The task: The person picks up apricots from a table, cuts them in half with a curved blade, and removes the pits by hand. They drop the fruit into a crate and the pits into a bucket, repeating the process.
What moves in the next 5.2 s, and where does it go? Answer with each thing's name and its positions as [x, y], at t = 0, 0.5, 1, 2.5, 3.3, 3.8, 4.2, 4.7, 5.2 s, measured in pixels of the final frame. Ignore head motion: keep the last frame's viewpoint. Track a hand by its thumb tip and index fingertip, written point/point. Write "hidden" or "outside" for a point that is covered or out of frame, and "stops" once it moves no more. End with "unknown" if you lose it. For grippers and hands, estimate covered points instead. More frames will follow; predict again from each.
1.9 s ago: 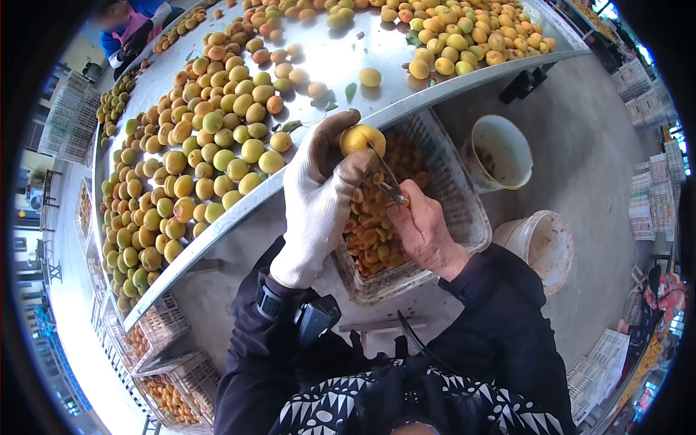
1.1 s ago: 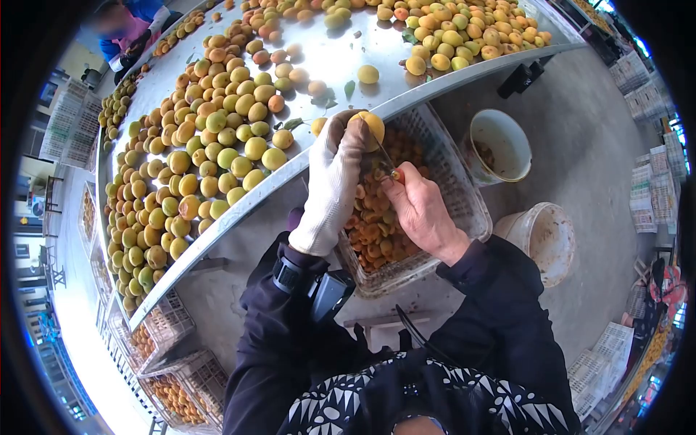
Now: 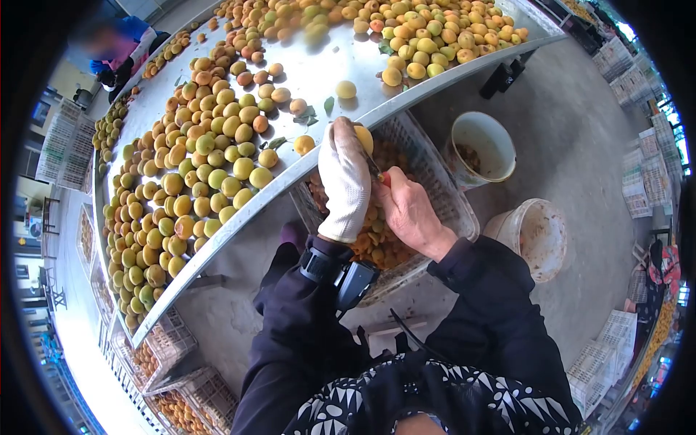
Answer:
curved knife with red handle: [376, 172] [393, 170] [395, 162] [408, 129] [395, 133] [428, 130] [443, 130] [438, 130] [418, 139]
yellow apricot: [360, 141] [369, 135] [373, 136] hidden hidden [383, 162] [373, 153] [377, 143] [401, 146]
apricot half without pit: hidden hidden hidden hidden hidden [408, 156] [427, 161] hidden hidden
apricot pit: hidden hidden hidden hidden hidden [384, 162] [374, 153] [378, 141] [385, 147]
left hand: [339, 121]/[356, 132] [346, 113]/[362, 121] [346, 109]/[352, 109] [417, 152]/[399, 153] [370, 134]/[385, 145] [365, 136]/[391, 152] [345, 125]/[383, 139] [346, 125]/[377, 125] [387, 132]/[397, 130]
right hand: [376, 183]/[386, 186] [390, 182]/[405, 182] [400, 171]/[413, 171] [409, 127]/[392, 148] [382, 135]/[391, 150] [411, 127]/[409, 142] [429, 141]/[428, 149] [420, 141]/[417, 145] [404, 146]/[413, 152]

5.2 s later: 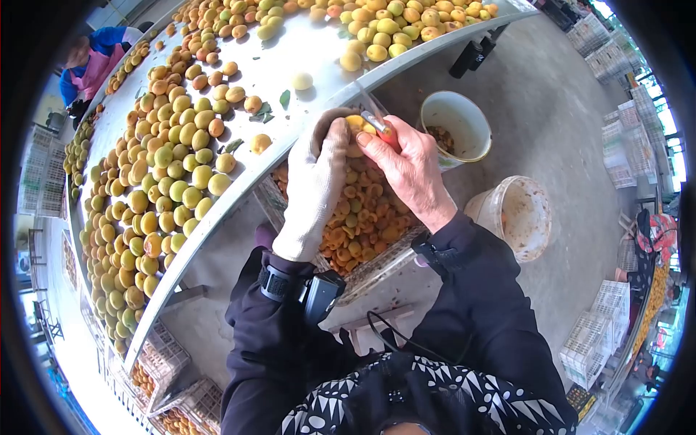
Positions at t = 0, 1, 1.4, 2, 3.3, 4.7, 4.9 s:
curved knife with red handle: [376, 124] [403, 129] [376, 130] [391, 143] [389, 126] [391, 121] [392, 120]
yellow apricot: [358, 134] [357, 154] [350, 140] [357, 159] [348, 151] [356, 163] [351, 161]
apricot pit: [340, 137] [356, 151] [355, 155] [353, 161] [346, 154] hidden hidden
left hand: [340, 121]/[353, 117] [334, 136]/[357, 134] [324, 133]/[340, 125] [336, 136]/[356, 138] [331, 138]/[342, 137] [354, 157]/[355, 138] [346, 154]/[348, 136]
right hand: [361, 134]/[373, 140] [371, 145]/[364, 143] [357, 146]/[361, 140] [362, 156]/[364, 153] [361, 141]/[360, 144] [366, 144]/[361, 155] [363, 141]/[359, 152]

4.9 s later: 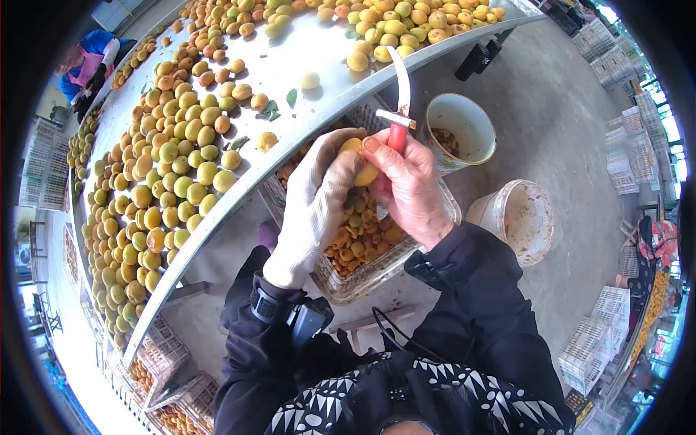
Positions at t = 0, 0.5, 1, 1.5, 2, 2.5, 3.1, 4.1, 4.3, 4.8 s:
curved knife with red handle: [399, 122] [394, 124] [456, 102] [467, 120] [440, 144] [441, 128] [441, 117] [444, 119] [446, 121] [454, 120]
yellow apricot: [358, 161] [351, 142] [329, 155] [363, 173] [355, 172] [353, 172] [356, 174] [373, 187] stops
apricot pit: hidden hidden [328, 154] [364, 171] [355, 170] [351, 171] hidden hidden hidden hidden
left hand: [353, 154]/[355, 136] [331, 125]/[357, 117] [299, 126]/[332, 138] [337, 135]/[366, 154] [327, 144]/[359, 162] [342, 152]/[345, 156] [338, 147]/[348, 159] [365, 150]/[374, 171] [369, 151]/[379, 173] [402, 169]/[396, 174]
right hand: [370, 141]/[366, 152] [368, 133]/[363, 141] [443, 88]/[431, 137] [444, 94]/[427, 144] [386, 118]/[389, 154] [405, 101]/[394, 151] [416, 93]/[408, 142] [427, 98]/[428, 145] [429, 99]/[430, 144] [434, 100]/[433, 141]

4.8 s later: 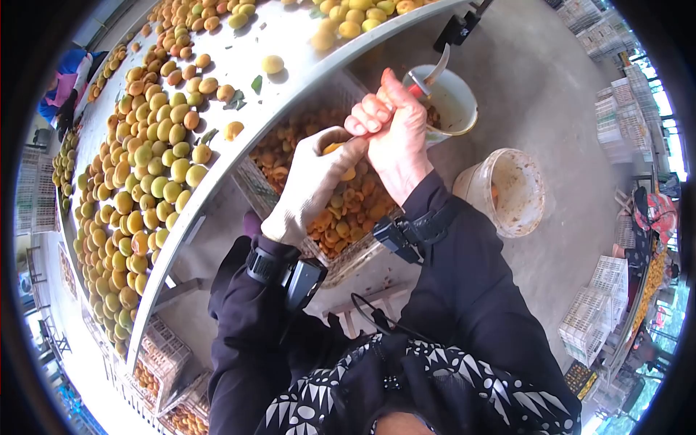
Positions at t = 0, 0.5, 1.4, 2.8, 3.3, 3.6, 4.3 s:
curved knife with red handle: [419, 86] [430, 85] [382, 101] [392, 108] [392, 109] [429, 80] [397, 79]
yellow apricot: [340, 161] [329, 157] [343, 135] [327, 126] [330, 130] [332, 138] [326, 147]
left hand: [366, 142]/[362, 148] [354, 137]/[356, 152] [326, 97]/[347, 108] [311, 117]/[318, 115] [312, 119]/[319, 121] [306, 123]/[321, 123] [297, 119]/[315, 138]
right hand: [394, 67]/[398, 110] [395, 62]/[373, 61] [342, 113]/[348, 127] [327, 84]/[329, 86] [333, 82]/[334, 96] [400, 53]/[383, 84] [358, 63]/[355, 99]

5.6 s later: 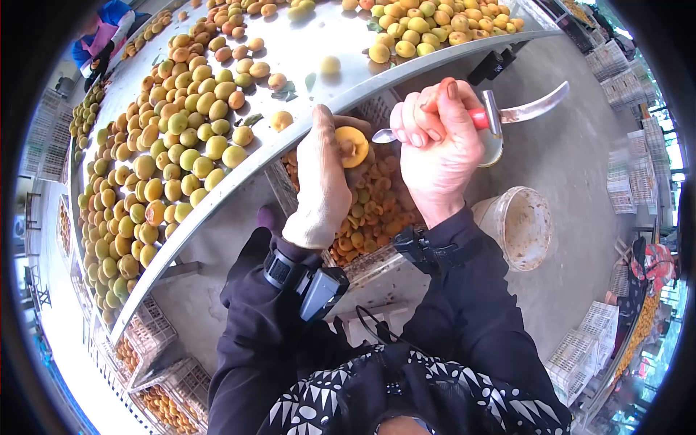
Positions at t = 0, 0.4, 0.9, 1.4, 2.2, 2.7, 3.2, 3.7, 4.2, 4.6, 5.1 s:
curved knife with red handle: [487, 115] [478, 126] [439, 135] [446, 128] [452, 109] [464, 109] [478, 109] [397, 121] [419, 116] [501, 128] [478, 144]
yellow apricot: [350, 147] [361, 157] [369, 162] [369, 165] [367, 176] [372, 174] [371, 163] [368, 155] [354, 132] [369, 144] [374, 149]
apricot pit: [347, 148] [358, 159] hidden hidden [363, 177] [366, 175] [366, 164] [365, 155] [349, 133] [365, 143] hidden
left hand: [315, 113]/[353, 124] [324, 111]/[368, 142] [351, 118]/[366, 153] [351, 120]/[364, 154] [351, 130]/[369, 154] [352, 127]/[377, 152] [354, 115]/[384, 148] [355, 98]/[380, 125] [322, 102]/[357, 113] [334, 104]/[379, 126] [345, 113]/[369, 128]
right hand: [457, 83]/[436, 111] [438, 99]/[426, 121] [384, 111]/[386, 131] [393, 111]/[387, 123] [440, 91]/[424, 128] unknown

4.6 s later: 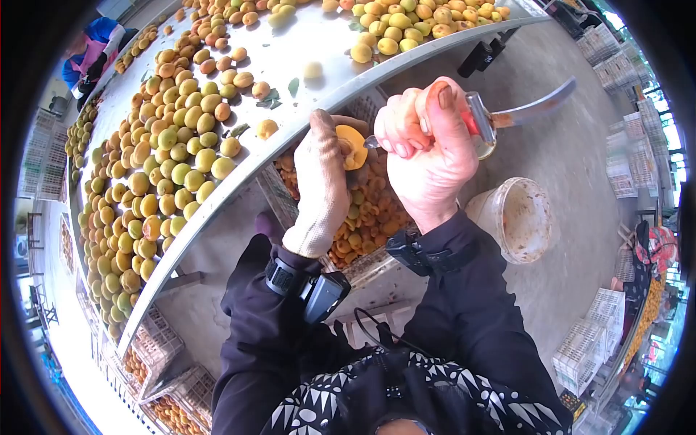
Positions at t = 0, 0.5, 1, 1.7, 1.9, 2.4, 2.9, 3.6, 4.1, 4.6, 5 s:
curved knife with red handle: [478, 120] [453, 139] [444, 139] [443, 109] [420, 116] [432, 107] [388, 94] [378, 101] [387, 112] [418, 111] [513, 95]
yellow apricot: [349, 147] [353, 152] [358, 150] [352, 155] [349, 159] [332, 147] [342, 102] [350, 114] [360, 127] [335, 129] [350, 152]
apricot pit: [345, 147] hidden hidden [348, 155] [342, 153] [328, 149] hidden hidden hidden [365, 140] [474, 101]
left hand: [309, 110]/[359, 128] [320, 119]/[349, 130] [332, 129]/[349, 131] [317, 128]/[344, 140] [346, 145]/[346, 141] [302, 127]/[339, 134] [338, 115]/[333, 87] [348, 121]/[342, 101] [362, 131]/[354, 115] [311, 119]/[331, 120] [335, 142]/[346, 147]
right hand: [452, 82]/[433, 128] [392, 105]/[400, 136] [387, 114]/[384, 134] [403, 87]/[406, 132] [369, 112]/[377, 136] [372, 97]/[370, 109] [361, 89]/[353, 117] [359, 122]/[352, 124] [369, 140]/[362, 127] [383, 139]/[382, 130] [482, 104]/[483, 98]

